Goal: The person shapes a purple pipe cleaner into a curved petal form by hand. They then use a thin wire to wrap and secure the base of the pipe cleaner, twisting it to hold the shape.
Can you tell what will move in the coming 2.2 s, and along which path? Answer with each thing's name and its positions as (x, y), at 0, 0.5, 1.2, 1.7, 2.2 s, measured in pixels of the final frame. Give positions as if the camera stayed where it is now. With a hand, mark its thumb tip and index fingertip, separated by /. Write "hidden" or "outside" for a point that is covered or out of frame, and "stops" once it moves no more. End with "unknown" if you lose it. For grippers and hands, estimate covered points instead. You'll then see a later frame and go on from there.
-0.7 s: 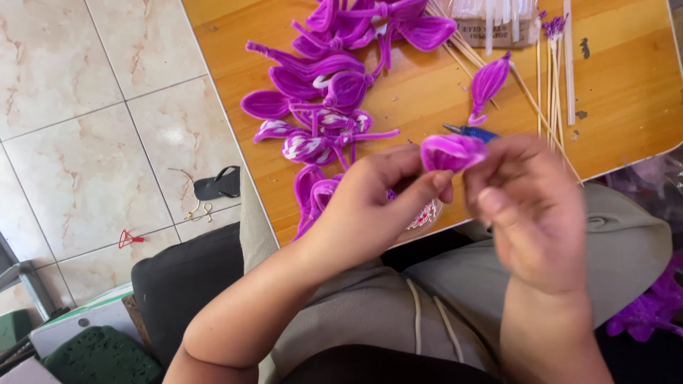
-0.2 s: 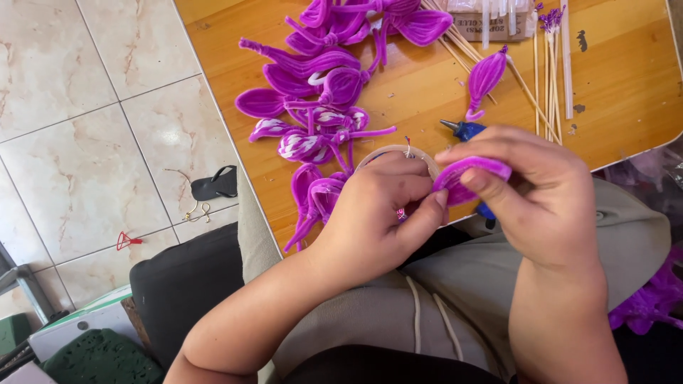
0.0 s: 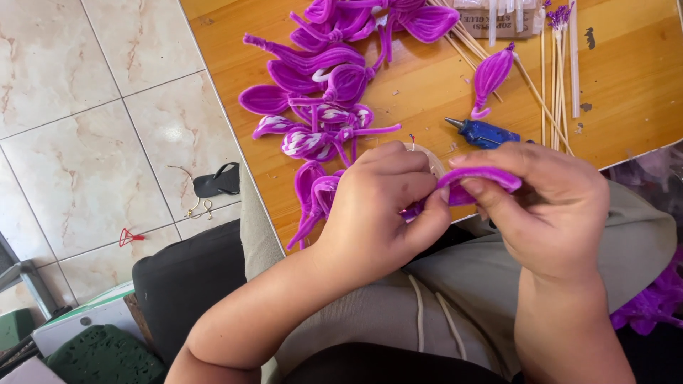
purple pipe cleaner petal: (474, 182) (471, 194) (463, 197) (466, 175) (472, 165)
left hand: (445, 188)/(412, 216) (448, 191)/(411, 220) (441, 196)/(416, 213) (437, 178)/(410, 202) (443, 171)/(418, 198)
right hand: (461, 174)/(460, 164) (483, 197)/(510, 183) (483, 203)/(507, 190) (479, 202)/(484, 157) (462, 176)/(452, 158)

